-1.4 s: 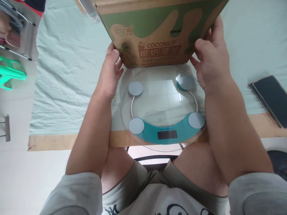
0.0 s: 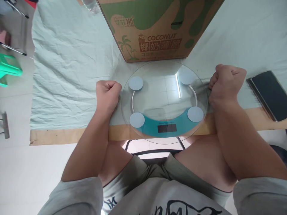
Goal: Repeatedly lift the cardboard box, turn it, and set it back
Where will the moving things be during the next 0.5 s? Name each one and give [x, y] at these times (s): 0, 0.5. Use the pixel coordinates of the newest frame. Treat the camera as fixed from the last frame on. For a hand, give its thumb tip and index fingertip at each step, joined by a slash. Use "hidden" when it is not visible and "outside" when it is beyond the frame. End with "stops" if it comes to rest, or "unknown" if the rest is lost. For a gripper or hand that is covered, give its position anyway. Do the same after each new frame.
left hand: [122, 90]/[106, 96] [111, 72]/[87, 80]
right hand: [213, 75]/[224, 82] [230, 53]/[243, 64]

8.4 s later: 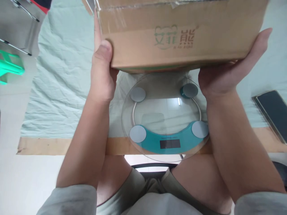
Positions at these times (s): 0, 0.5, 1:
brown and green cardboard box: [177, 35] [168, 34] [167, 33]
left hand: [114, 46]/[124, 32] [116, 61]/[121, 30] [51, 46]/[55, 64]
right hand: outside/[201, 41] [226, 30]/[204, 23] [246, 39]/[229, 45]

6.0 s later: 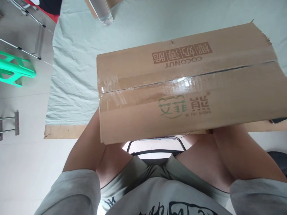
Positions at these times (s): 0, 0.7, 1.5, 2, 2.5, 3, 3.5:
brown and green cardboard box: [188, 84] [182, 80] [179, 30] [159, 34] [162, 38] [159, 40] [155, 39]

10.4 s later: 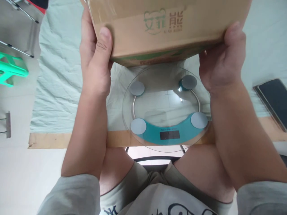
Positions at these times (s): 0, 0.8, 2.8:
brown and green cardboard box: [164, 31] [159, 29] [153, 79]
right hand: [232, 26]/[215, 3] [225, 19]/[211, 10] unknown

